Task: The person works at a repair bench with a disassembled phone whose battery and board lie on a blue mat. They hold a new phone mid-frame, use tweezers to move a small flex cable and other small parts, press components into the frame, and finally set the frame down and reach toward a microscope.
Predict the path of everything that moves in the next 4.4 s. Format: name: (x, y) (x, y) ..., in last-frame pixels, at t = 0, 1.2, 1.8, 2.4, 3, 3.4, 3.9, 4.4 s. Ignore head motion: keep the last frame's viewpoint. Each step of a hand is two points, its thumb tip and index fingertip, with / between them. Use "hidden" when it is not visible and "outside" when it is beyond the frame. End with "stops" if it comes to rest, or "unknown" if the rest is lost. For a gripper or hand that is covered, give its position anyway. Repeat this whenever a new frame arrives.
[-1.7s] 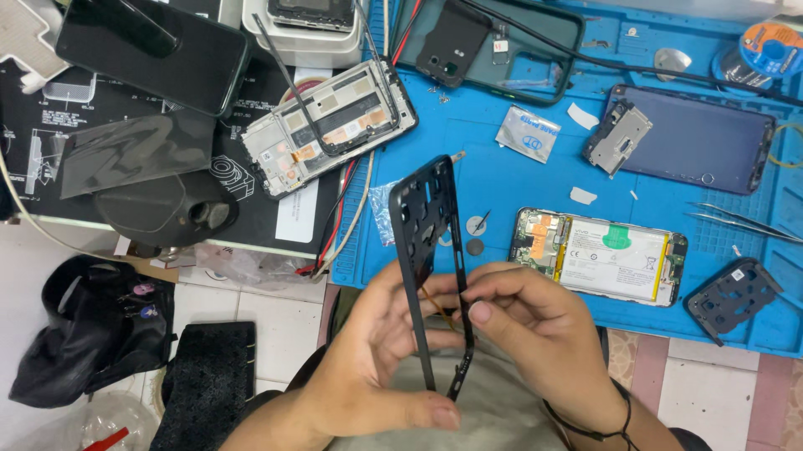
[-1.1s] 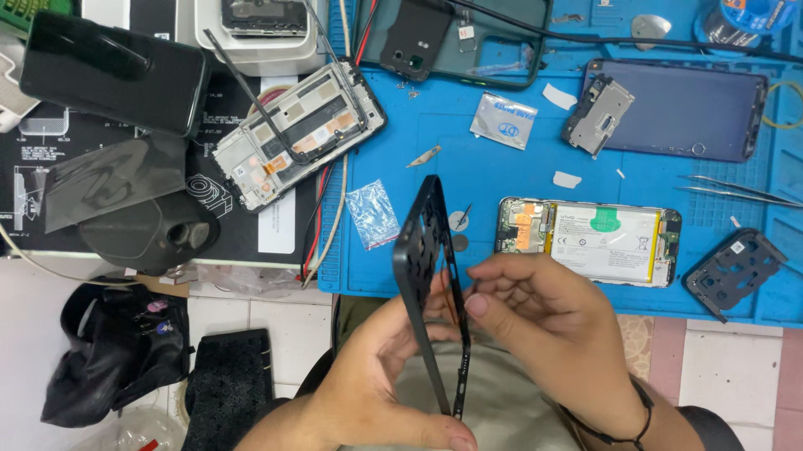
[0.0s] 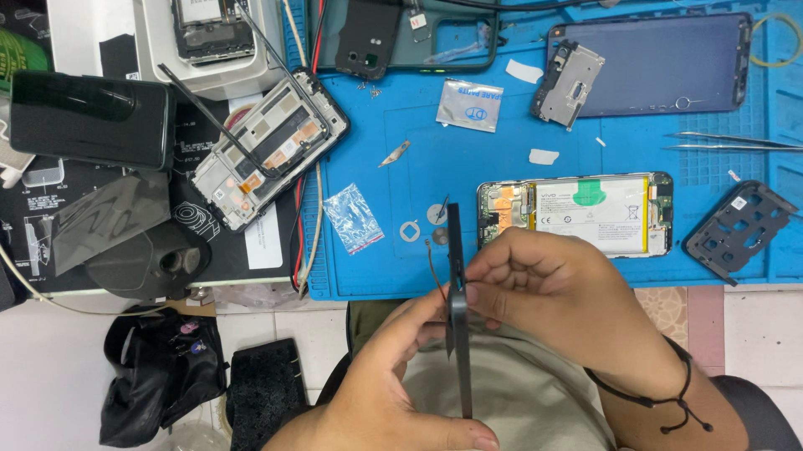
black phone mid-frame: (458, 307) (449, 314) (428, 304) (433, 314) (430, 315) (436, 316) (421, 319) (414, 320)
left hand: (481, 441)/(459, 286) outside/(466, 301) (475, 443)/(445, 289) (476, 446)/(444, 294) (476, 446)/(441, 293) (483, 443)/(451, 293) (468, 441)/(440, 295) (459, 447)/(437, 296)
right hand: (476, 299)/(472, 281) (464, 305)/(471, 273) (450, 294)/(456, 263) (454, 296)/(458, 272) (456, 298)/(456, 275) (446, 300)/(454, 269) (437, 297)/(438, 267) (440, 295)/(445, 275)

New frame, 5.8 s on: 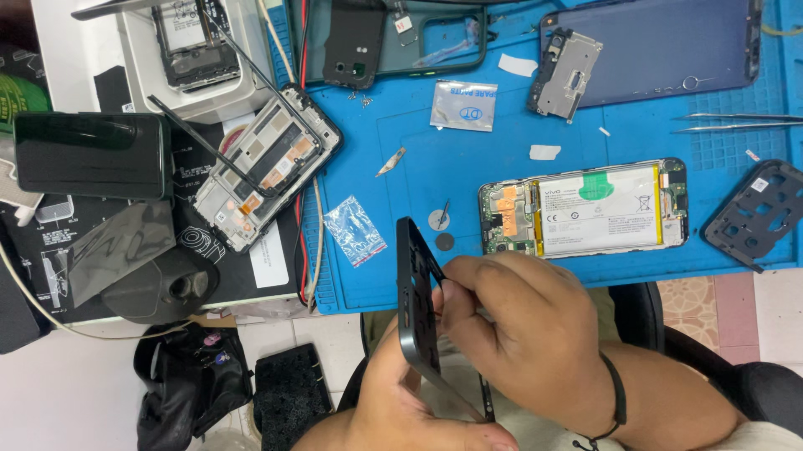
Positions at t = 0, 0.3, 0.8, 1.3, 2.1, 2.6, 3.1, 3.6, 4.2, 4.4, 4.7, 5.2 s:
black phone mid-frame: (430, 319) (427, 326) (436, 327) (439, 323) (430, 330) (435, 334) (433, 336) (445, 338) (431, 325) (421, 318) (414, 311) (436, 310)
left hand: (493, 450)/(439, 298) outside/(442, 296) outside/(449, 300) outside/(451, 294) (501, 450)/(456, 290) outside/(458, 290) outside/(464, 327) outside/(478, 345) outside/(450, 299) outside/(451, 289) outside/(449, 280) outside/(452, 283)
right hand: (449, 286)/(453, 272) (455, 293)/(455, 278) (464, 301)/(464, 280) (455, 294)/(459, 274) (452, 291)/(459, 276) (456, 296)/(458, 280) (468, 303)/(463, 290) (473, 307)/(472, 292) (476, 300)/(463, 266) (471, 295)/(460, 259) (484, 293)/(471, 260) (477, 300)/(470, 264)

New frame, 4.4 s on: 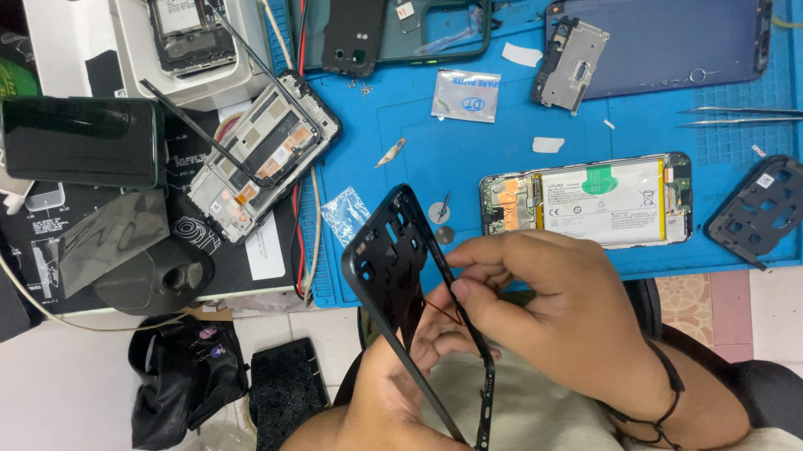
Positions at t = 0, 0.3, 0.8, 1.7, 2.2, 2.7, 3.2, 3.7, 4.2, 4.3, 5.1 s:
black phone mid-frame: (419, 313) (412, 306) (434, 305) (450, 310) (450, 312) (480, 314) (440, 314) (480, 314) (480, 314) (465, 315) (468, 321)
left hand: outside/(449, 284) outside/(447, 275) (488, 448)/(450, 278) outside/(464, 294) outside/(466, 295) outside/(461, 279) outside/(456, 297) outside/(462, 284) outside/(458, 291) outside/(459, 301) outside/(460, 296)
right hand: (470, 290)/(460, 253) (483, 289)/(470, 255) (475, 295)/(469, 259) (470, 302)/(471, 273) (471, 307)/(471, 278) (474, 311)/(477, 276) (479, 308)/(475, 282) (473, 315)/(477, 286) (475, 317)/(477, 280) (479, 312)/(481, 280) (474, 310)/(483, 286)

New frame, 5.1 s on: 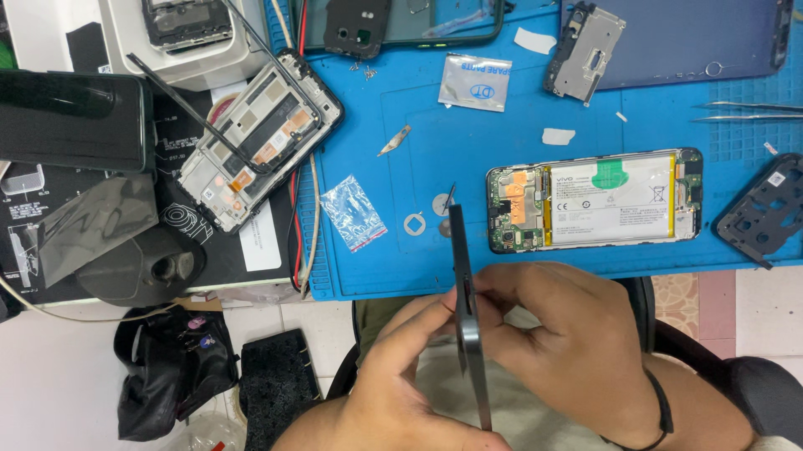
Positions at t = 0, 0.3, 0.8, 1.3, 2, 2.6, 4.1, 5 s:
black phone mid-frame: (468, 316) (462, 309) (435, 302) (457, 302) (462, 295) (438, 307) (370, 301) (345, 286)
left hand: outside/(460, 290) outside/(474, 296) (470, 447)/(448, 282) (467, 438)/(480, 272) (478, 419)/(482, 276) (475, 422)/(461, 288) (404, 429)/(392, 259) (413, 427)/(397, 246)
right hand: (475, 305)/(484, 281) (478, 293)/(486, 270) (492, 289)/(497, 255) (576, 272)/(565, 245) (476, 309)/(496, 279) (477, 309)/(495, 294) (737, 230)/(750, 207) (784, 200)/(788, 152)

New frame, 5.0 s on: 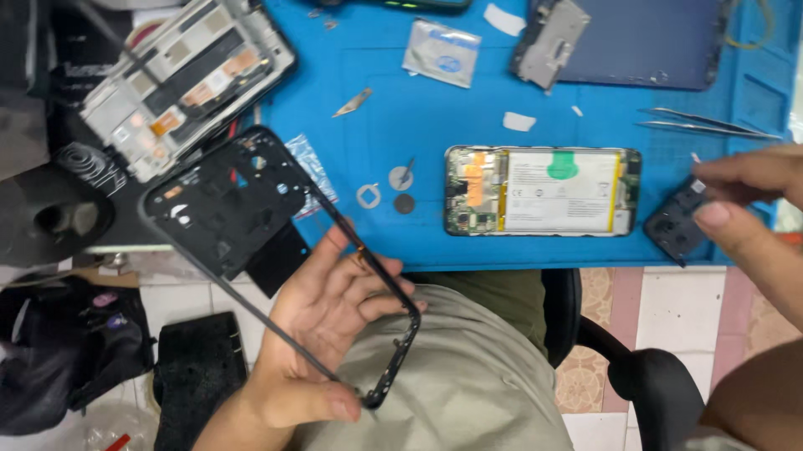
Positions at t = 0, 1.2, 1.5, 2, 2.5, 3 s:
black phone mid-frame: (286, 261) (37, 270) hidden hidden hidden outside
left hand: (349, 410)/(347, 224) (133, 302)/(42, 265) unknown
right hand: (696, 212)/(704, 170) (689, 91)/(703, 58) outside (607, 256)/(625, 204) (590, 258)/(615, 194) (630, 223)/(653, 174)

